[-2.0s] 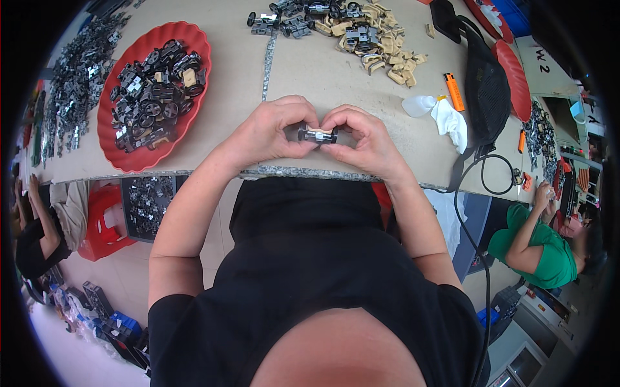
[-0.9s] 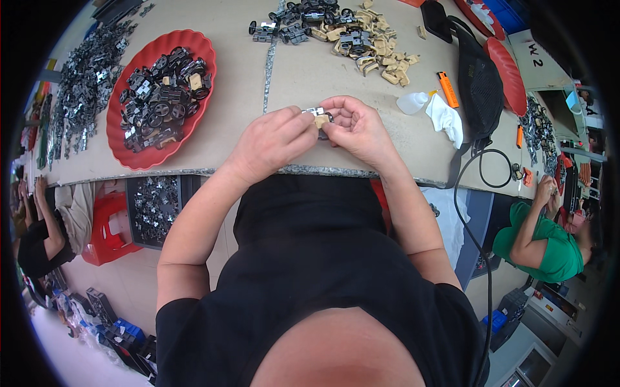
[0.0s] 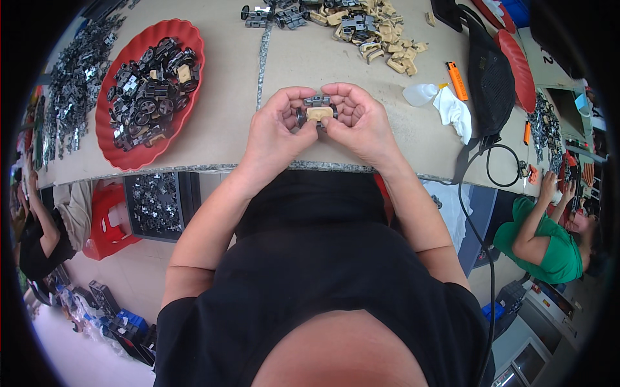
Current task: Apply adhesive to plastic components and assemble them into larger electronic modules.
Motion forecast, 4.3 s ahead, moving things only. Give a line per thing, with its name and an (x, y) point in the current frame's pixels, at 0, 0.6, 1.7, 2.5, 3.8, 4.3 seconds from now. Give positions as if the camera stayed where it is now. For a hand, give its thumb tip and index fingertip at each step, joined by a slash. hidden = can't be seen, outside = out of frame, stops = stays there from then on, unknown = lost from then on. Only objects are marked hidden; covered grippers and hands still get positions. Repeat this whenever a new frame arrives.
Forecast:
black wheeled module with tan insert: (318, 112) (318, 109) (315, 123) (312, 141) (312, 123) (313, 133)
left hand: (315, 121)/(312, 93) (315, 117)/(312, 97) (314, 137)/(312, 108) (307, 151)/(303, 132) (307, 134)/(306, 116) (306, 146)/(309, 124)
right hand: (324, 120)/(323, 90) (323, 118)/(325, 93) (326, 139)/(325, 110) (320, 156)/(319, 137) (320, 140)/(317, 116) (317, 147)/(318, 125)

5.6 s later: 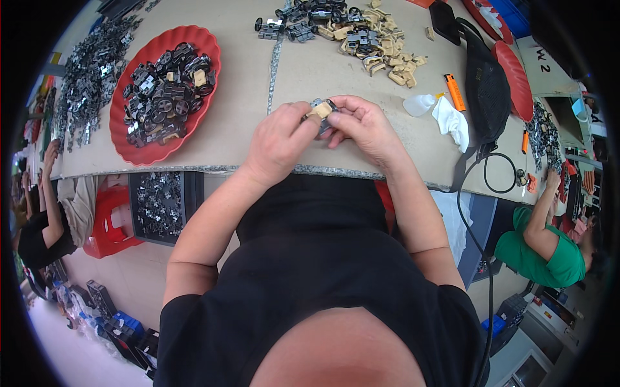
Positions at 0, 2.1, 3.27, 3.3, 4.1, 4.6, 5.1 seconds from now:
black wheeled module with tan insert: (322, 113) (327, 115) (329, 112) (329, 112) (340, 112) (330, 107) (331, 108)
left hand: (310, 130)/(314, 117) (327, 124)/(326, 112) unknown
right hand: (329, 118)/(320, 106) (332, 125)/(330, 106) (334, 120)/(331, 102) (334, 120)/(331, 102) (339, 119)/(338, 94) (336, 117)/(335, 90) (335, 119)/(332, 93)

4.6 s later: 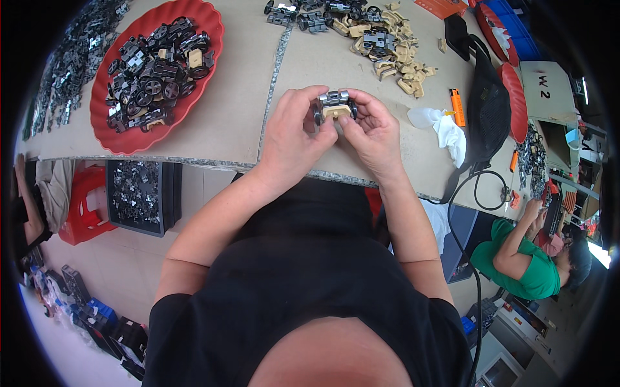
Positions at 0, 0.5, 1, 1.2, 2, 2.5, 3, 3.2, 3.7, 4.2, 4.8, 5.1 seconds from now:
black wheeled module with tan insert: (335, 107) (336, 109) (336, 107) (337, 109) (332, 128) (321, 137) (323, 129) (328, 128) (338, 114) (357, 105) (362, 105) (361, 110)
left hand: (327, 124)/(325, 91) (329, 124)/(324, 94) (326, 121)/(323, 92) (328, 122)/(325, 94) (321, 123)/(318, 114) (304, 150)/(311, 131) (313, 142)/(320, 115) (316, 141)/(322, 114) (328, 128)/(328, 99) (348, 108)/(354, 78) (358, 95)/(371, 83) (361, 97)/(372, 90)
right hand: (340, 118)/(343, 90) (338, 121)/(339, 93) (338, 117)/(340, 91) (340, 118)/(339, 92) (322, 142)/(331, 119) (322, 154)/(325, 132) (319, 145)/(327, 126) (322, 145)/(329, 126) (335, 130)/(336, 112) (379, 97)/(342, 100) (381, 99)/(345, 101) (383, 101)/(347, 110)

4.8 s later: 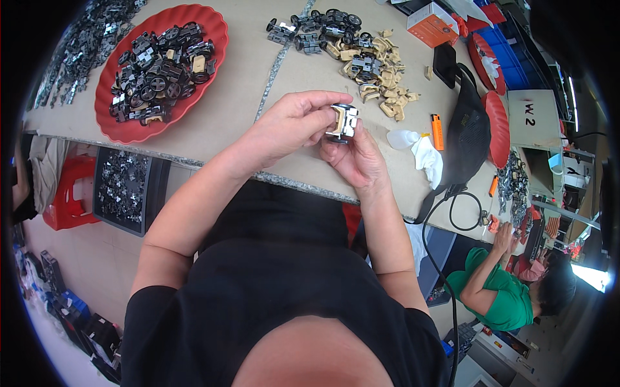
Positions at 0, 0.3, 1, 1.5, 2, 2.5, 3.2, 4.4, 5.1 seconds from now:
black wheeled module with tan insert: (342, 123) (341, 127) (319, 132) (300, 148) (300, 152) (294, 153) (180, 103) stops
glue bottle with yellow nozzle: (402, 139) (402, 139) (402, 139) (402, 139) (402, 139) (402, 139) (402, 139) (396, 138) (371, 140)
tan plastic bracket: hidden hidden hidden hidden hidden hidden hidden (331, 114) (314, 124)
left hand: (340, 113)/(354, 104) (342, 116)/(354, 111) (313, 142)/(316, 121) (289, 159)/(295, 140) (288, 158)/(295, 142) (284, 159)/(288, 143) (271, 83)/(279, 67) (326, 123)/(326, 110) (312, 134)/(316, 118)
right hand: (361, 120)/(328, 119) (363, 121)/(329, 128) (315, 146)/(325, 131) (303, 160)/(308, 143) (305, 160)/(306, 147) (299, 163)/(300, 145) (371, 150)/(380, 143) (399, 144)/(396, 128) (372, 140)/(377, 128)

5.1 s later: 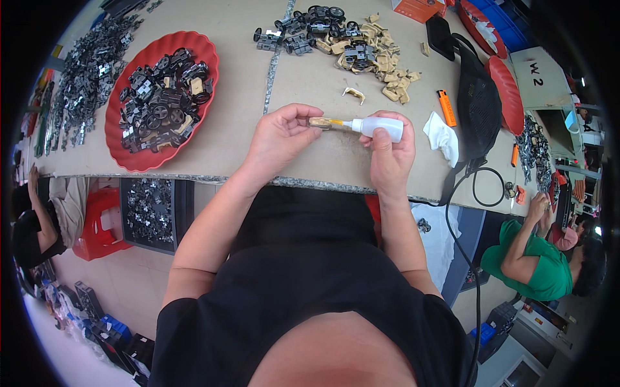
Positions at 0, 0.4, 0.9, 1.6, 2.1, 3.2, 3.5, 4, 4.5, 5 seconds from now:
glue bottle with yellow nozzle: (377, 128) (371, 131) (368, 134) (367, 133) (368, 135) (403, 124) stops
tan plastic bracket: (320, 122) (320, 123) (321, 123) (321, 123) (321, 122) (335, 125) (348, 120) (376, 131) (380, 134) (364, 130)
black and grey wheeled chassis: (358, 55) (358, 55) (358, 55) (358, 55) (358, 55) (358, 55) (358, 55) (358, 55) (360, 55) (321, 79)
left hand: (319, 132)/(321, 115) (318, 130)/(320, 114) (319, 133)/(321, 114) (319, 133)/(320, 115) (318, 131)/(321, 115) (330, 132)/(332, 116) (341, 128)/(344, 111) (367, 135)/(375, 122) (360, 67)/(360, 42) (324, 92)/(321, 68)
right hand: (378, 128)/(381, 114) (366, 135)/(374, 121) (363, 136)/(371, 122) (358, 138)/(369, 123) (356, 139)/(370, 125) (396, 125)/(413, 116) (400, 124)/(416, 116) (396, 135)/(364, 124) (392, 141)/(377, 125) (376, 136)/(363, 119)

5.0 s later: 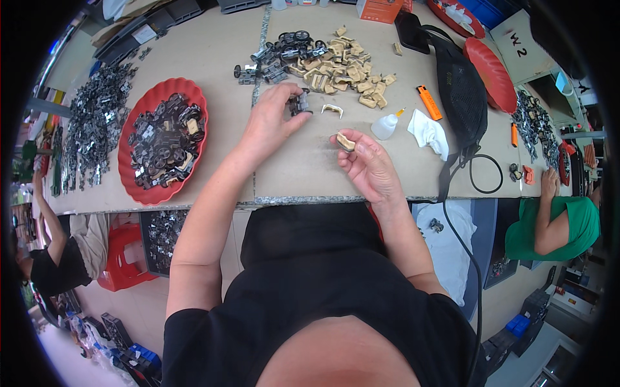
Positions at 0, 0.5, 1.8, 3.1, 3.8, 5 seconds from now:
tan plastic bracket: (345, 142) (318, 145) (313, 152) (309, 157) (309, 155) (303, 156)
black and grey wheeled chassis: (299, 103) (308, 148) (303, 154) (302, 159) (302, 157) (299, 161)
left hand: (305, 113)/(298, 92) (306, 165)/(301, 137) (301, 162)/(299, 143) (298, 165)/(293, 148) (299, 165)/(295, 146) (304, 172)/(299, 146)
right hand: (356, 145)/(343, 132) (326, 154)/(323, 132) (324, 158)/(317, 138) (319, 161)/(309, 153) (318, 160)/(310, 153) (308, 179)/(301, 158)

